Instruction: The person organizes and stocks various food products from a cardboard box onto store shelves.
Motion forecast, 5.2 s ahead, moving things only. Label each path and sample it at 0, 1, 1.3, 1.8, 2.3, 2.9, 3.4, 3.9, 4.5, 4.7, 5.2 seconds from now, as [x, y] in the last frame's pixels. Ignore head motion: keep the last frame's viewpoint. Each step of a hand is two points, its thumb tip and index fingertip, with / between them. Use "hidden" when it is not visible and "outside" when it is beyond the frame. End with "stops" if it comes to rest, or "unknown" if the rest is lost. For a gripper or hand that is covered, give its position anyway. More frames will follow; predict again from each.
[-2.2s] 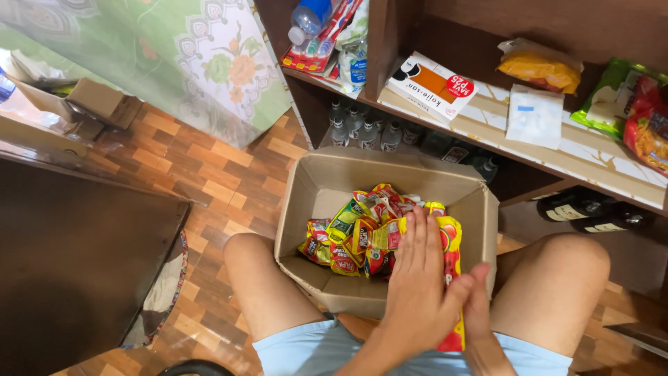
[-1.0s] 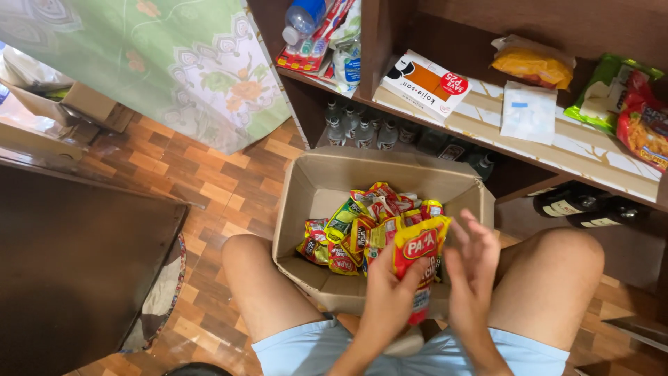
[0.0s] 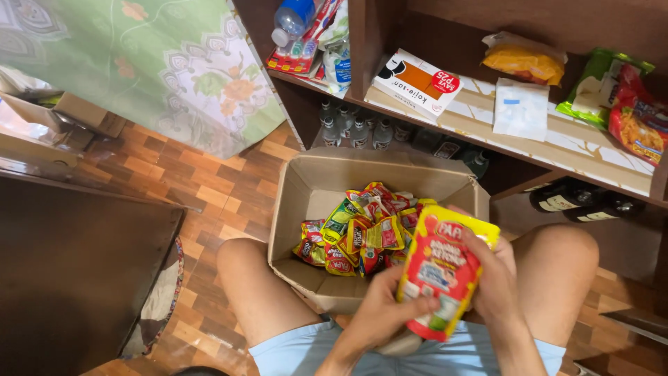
large Papa banana ketchup pouch: [444, 274] [402, 261] [402, 265] [398, 262] [463, 271] outside outside outside outside outside outside
left hand: [439, 307]/[439, 273] [392, 258]/[412, 258] [382, 248]/[406, 253] [370, 228]/[393, 226] [461, 220]/[474, 209] outside outside outside outside outside outside
right hand: [475, 232]/[449, 210] [416, 281]/[408, 267] [421, 301]/[398, 283] [428, 297]/[440, 246] [444, 295]/[442, 261] [506, 225]/[527, 162] outside outside outside outside outside

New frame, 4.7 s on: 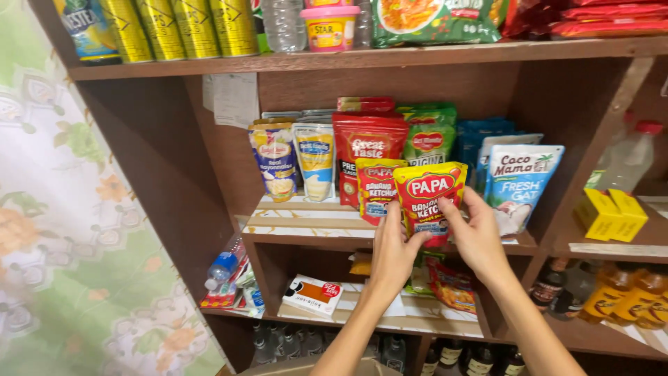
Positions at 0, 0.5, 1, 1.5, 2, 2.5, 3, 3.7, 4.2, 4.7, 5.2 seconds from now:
large Papa banana ketchup pouch: [429, 203] [437, 187] [433, 183] [432, 179] [417, 185] stops
left hand: [431, 234]/[407, 209] [428, 222]/[416, 196] [426, 225]/[416, 195] [427, 223]/[416, 190] [418, 264]/[422, 250] outside outside outside outside outside outside
right hand: [441, 203]/[439, 190] [440, 224]/[465, 186] [435, 227]/[459, 183] [433, 224]/[457, 177] [434, 245]/[456, 212] outside outside outside outside outside outside

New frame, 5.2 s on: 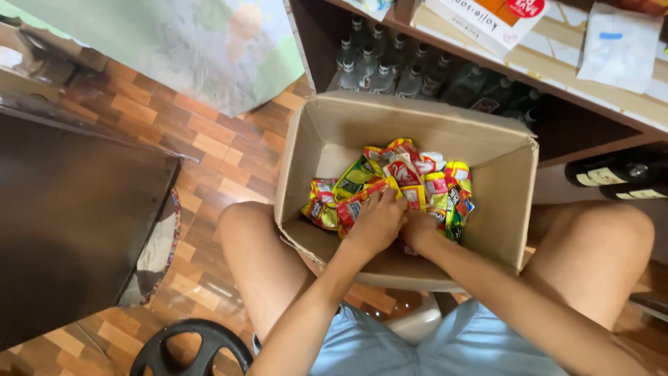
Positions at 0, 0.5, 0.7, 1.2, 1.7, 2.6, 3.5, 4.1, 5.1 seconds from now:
red Lucky Me noodle packet: [415, 242] [441, 243] [465, 233] [512, 183] outside hidden hidden hidden hidden
small Papa banana ketchup pouch: [362, 204] [356, 222] [356, 222] [356, 222] hidden hidden hidden hidden hidden
left hand: [402, 218]/[401, 203] [445, 234]/[443, 208] [444, 204]/[429, 199] [454, 133]/[437, 137] unknown
right hand: [401, 228]/[407, 231] [455, 238]/[446, 226] [454, 242]/[475, 195] [537, 178]/[534, 160] outside unknown

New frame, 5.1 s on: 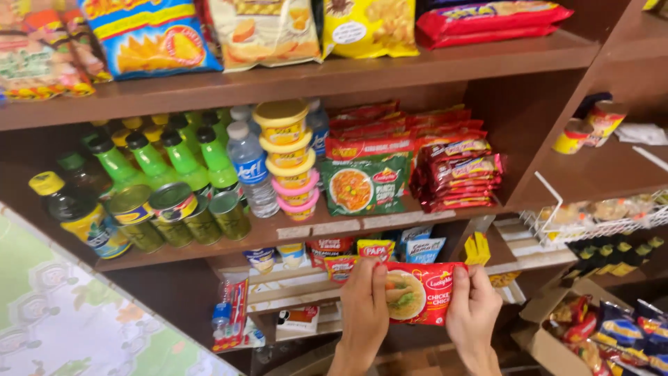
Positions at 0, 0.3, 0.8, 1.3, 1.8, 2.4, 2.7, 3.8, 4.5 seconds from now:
red Lucky Me noodle packet: [420, 294] [457, 245] [477, 164] [449, 102] [438, 112] [457, 138] hidden hidden hidden
left hand: [378, 266]/[379, 268] [410, 219]/[408, 223] [458, 195]/[445, 177] [425, 118]/[428, 104] [421, 126]/[424, 111] [406, 306]/[402, 301] outside outside outside
right hand: [461, 269]/[452, 275] [488, 225]/[481, 228] [492, 184]/[492, 161] [464, 121]/[465, 102] [448, 131]/[446, 104] [412, 303]/[409, 293] outside outside outside

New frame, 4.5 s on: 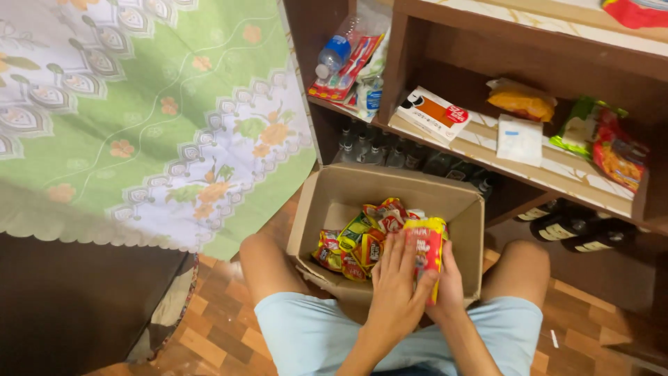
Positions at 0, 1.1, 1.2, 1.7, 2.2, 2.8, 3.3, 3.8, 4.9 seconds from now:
small Papa banana ketchup pouch: [424, 257] [371, 235] stops
small Papa banana ketchup pouch: [329, 243] hidden hidden [416, 242] [424, 251] [417, 238] [388, 245] [410, 272] [419, 255]
left hand: [438, 278]/[414, 240] [356, 242]/[353, 230] [360, 240]/[356, 225] [400, 278]/[407, 232] [426, 242]/[424, 217] [406, 237]/[408, 216] [367, 232]/[390, 230] [418, 285]/[418, 270] [409, 271]/[394, 242]
right hand: [449, 244]/[415, 234] [383, 271]/[391, 253] [382, 267]/[391, 250] [432, 218]/[397, 211] [434, 235]/[410, 225] [420, 254]/[423, 225] [390, 278]/[386, 251] [419, 288]/[413, 275] [417, 276]/[419, 249]

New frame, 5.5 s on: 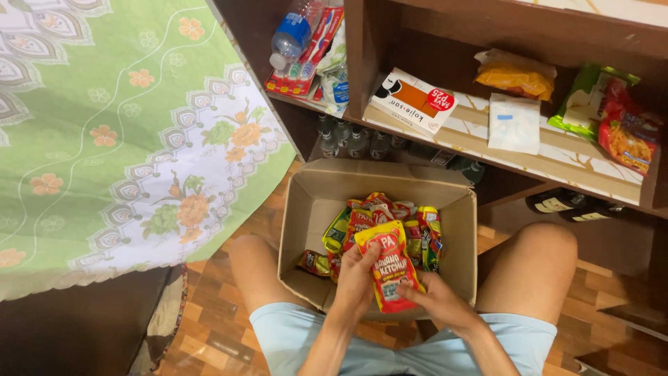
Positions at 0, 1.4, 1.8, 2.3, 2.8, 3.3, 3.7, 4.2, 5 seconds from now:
small Papa banana ketchup pouch: [389, 266] [414, 255] [415, 261] [394, 256] [388, 261] [391, 257] [383, 259] [385, 259] [421, 270]
left hand: [377, 242]/[385, 238] [419, 273]/[400, 232] [420, 266]/[405, 226] [373, 234]/[402, 231] [372, 238]/[392, 240] [378, 245]/[398, 249] [379, 248]/[393, 245] [383, 239]/[392, 233] [414, 232]/[426, 231]
right hand: [400, 284]/[393, 279] [427, 269]/[408, 250] [423, 277]/[417, 250] [404, 273]/[401, 240] [399, 290]/[400, 272] [394, 283]/[393, 273] [405, 292]/[397, 276] [411, 298]/[410, 269] [419, 304]/[412, 291]

